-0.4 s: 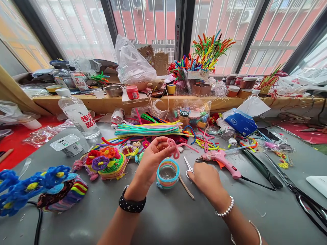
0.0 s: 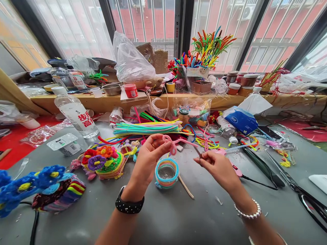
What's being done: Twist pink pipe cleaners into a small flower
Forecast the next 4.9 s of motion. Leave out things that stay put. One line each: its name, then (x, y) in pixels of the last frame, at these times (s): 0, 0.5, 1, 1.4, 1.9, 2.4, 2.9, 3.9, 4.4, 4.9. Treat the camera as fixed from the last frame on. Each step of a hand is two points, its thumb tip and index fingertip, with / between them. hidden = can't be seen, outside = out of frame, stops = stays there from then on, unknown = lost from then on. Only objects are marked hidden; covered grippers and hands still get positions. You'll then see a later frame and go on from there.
looped pink pipe cleaner: (171, 144) (172, 145) (176, 151) (181, 152) (185, 156) (185, 158) (184, 155) (183, 156) (183, 156) (174, 150)
small silver scissors: (200, 156) (190, 180) (191, 178) (191, 175) (193, 175) (193, 175) (191, 172) (191, 173) (190, 173) (179, 164)
straight pink pipe cleaner piece: (188, 143) (191, 148) (195, 161) (202, 158) (206, 164) (210, 165) (208, 159) (206, 157) (205, 160) (189, 149)
left hand: (174, 144)/(165, 139) (174, 144)/(166, 139) (178, 148)/(171, 141) (183, 150)/(177, 144) (187, 153)/(179, 147) (189, 157)/(180, 149) (188, 154)/(179, 151) (188, 154)/(176, 148) (188, 155)/(177, 149) (178, 148)/(169, 145)
right hand: (196, 159)/(202, 167) (191, 195)/(189, 199) (193, 196)/(190, 195) (197, 195)/(191, 195) (196, 191)/(194, 191) (199, 194)/(195, 194) (191, 186)/(196, 190) (189, 183)/(193, 190) (193, 186)/(191, 193) (177, 169)/(181, 183)

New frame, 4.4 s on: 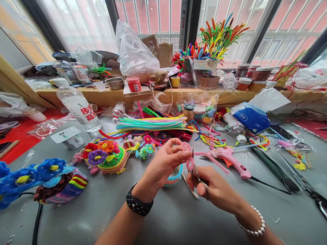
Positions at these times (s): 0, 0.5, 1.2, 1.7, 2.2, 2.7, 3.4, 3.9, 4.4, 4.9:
looped pink pipe cleaner: (188, 154) (178, 147) (177, 146) (174, 143) (175, 140) (172, 138) (174, 136) (171, 137) (173, 139) (171, 141)
small silver scissors: (196, 172) (183, 162) (184, 160) (186, 153) (190, 165) (187, 165) stops
straight pink pipe cleaner piece: (213, 159) (195, 147) (195, 147) (195, 147) hidden hidden hidden hidden hidden hidden
left hand: (194, 153)/(182, 146) (182, 145)/(172, 141) (181, 144)/(170, 141) (177, 142)/(166, 139) (178, 140)/(170, 134) (176, 139)/(167, 134) (175, 139)/(176, 136) (175, 139)/(172, 136) (173, 138)/(173, 139) (173, 138)/(173, 140)
right hand: (200, 187)/(196, 194) (182, 168)/(185, 182) (185, 162)/(182, 179) (184, 155)/(186, 173) (194, 164)/(194, 166) (182, 142)/(184, 143) (181, 133)/(182, 137) (179, 133)/(179, 139) (178, 136)/(179, 140) (178, 134)/(178, 142)

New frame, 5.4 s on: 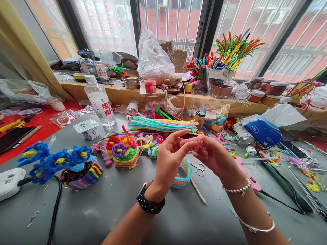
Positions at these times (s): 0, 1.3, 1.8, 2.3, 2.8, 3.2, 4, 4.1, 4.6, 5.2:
looped pink pipe cleaner: (192, 142) (193, 142) (192, 142) (190, 142) (189, 144) (189, 144) (190, 140) (189, 140) (189, 142) (186, 138)
left hand: (195, 143)/(190, 134) (188, 138)/(192, 148) (189, 145)/(189, 133) (185, 145)/(187, 142) (183, 146)/(185, 146) (184, 147)/(184, 148) (182, 141)/(186, 143) (182, 140)/(184, 144) (185, 138)/(186, 142) (187, 140)/(184, 134)
right hand: (201, 136)/(197, 145) (198, 139)/(196, 144) (198, 139)/(195, 147) (196, 142)/(192, 149) (196, 142)/(192, 150) (196, 143)/(192, 152) (194, 143)/(190, 142) (194, 143)/(190, 138) (196, 144)/(191, 141) (199, 139)/(198, 136)

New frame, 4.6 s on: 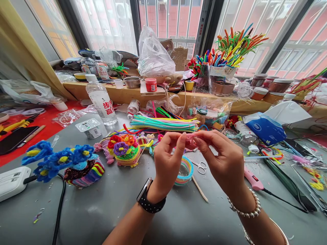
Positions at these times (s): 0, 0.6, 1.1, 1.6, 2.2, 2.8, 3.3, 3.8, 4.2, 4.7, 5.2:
looped pink pipe cleaner: (190, 140) (188, 136) (191, 140) (192, 142) (194, 142) (193, 141) (191, 142) (190, 138) (191, 139) (189, 142) (161, 124)
left hand: (186, 136)/(187, 140) (189, 138)/(185, 132) (193, 139)/(194, 143) (192, 139)/(193, 145) (192, 140)/(194, 147) (192, 138)/(194, 148) (190, 137)/(192, 147) (194, 140)/(195, 137) (196, 140)/(199, 140) (197, 141)/(196, 145) (166, 123)/(163, 120)
right hand: (197, 142)/(193, 139) (201, 137)/(200, 134) (202, 136)/(202, 144) (201, 134)/(200, 146) (203, 134)/(198, 143) (202, 142)/(202, 143) (199, 138)/(199, 144) (202, 134)/(203, 142) (203, 138)/(202, 138) (199, 139)/(197, 141) (281, 112)/(276, 117)

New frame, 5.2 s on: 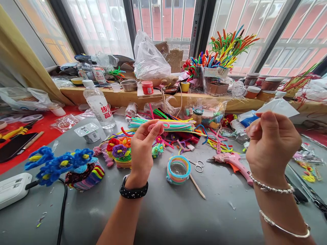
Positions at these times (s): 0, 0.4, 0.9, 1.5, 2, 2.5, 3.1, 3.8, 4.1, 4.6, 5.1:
looped pink pipe cleaner: (156, 127) (146, 119) (114, 121) (55, 169) (57, 206) (125, 160) (161, 135) (161, 131) (170, 134) (205, 173) (202, 177)
bundle of pastel pipe cleaners: (165, 125) (165, 125) (165, 125) (160, 124) (161, 114) (163, 118) (167, 124) (163, 124) stops
short light blue pipe cleaner: hidden hidden hidden hidden hidden hidden hidden hidden (181, 113) (214, 139) (214, 140)
left hand: (161, 126)/(158, 123) (146, 122)/(144, 122) (116, 120)/(115, 123) (63, 153)/(72, 156) (48, 217)/(80, 197) unknown
right hand: (264, 112)/(260, 117) (189, 137)/(188, 146) (164, 145)/(163, 140) (175, 132)/(174, 124) (177, 112)/(174, 112) (168, 119)/(162, 117) (153, 128)/(151, 130) (161, 114)/(162, 111) (186, 122)/(185, 120) (220, 147)/(217, 150) (222, 148)/(219, 151)

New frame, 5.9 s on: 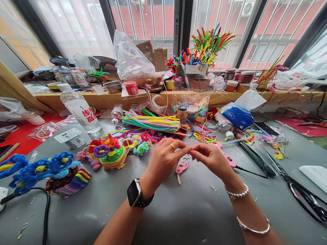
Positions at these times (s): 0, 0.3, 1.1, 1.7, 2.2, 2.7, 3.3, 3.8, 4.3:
left hand: (182, 150)/(190, 148) (182, 150)/(190, 150) (186, 151)/(191, 149) (187, 150)/(190, 148) (186, 151)/(191, 149) (188, 151)/(191, 149) stops
right hand: (190, 152)/(190, 157) (197, 147)/(194, 155) (192, 155)/(193, 160) (189, 151)/(190, 153) (190, 151)/(194, 157) (191, 147)/(190, 148) (192, 147)/(193, 153) (191, 145)/(192, 150) (192, 146)/(193, 152)

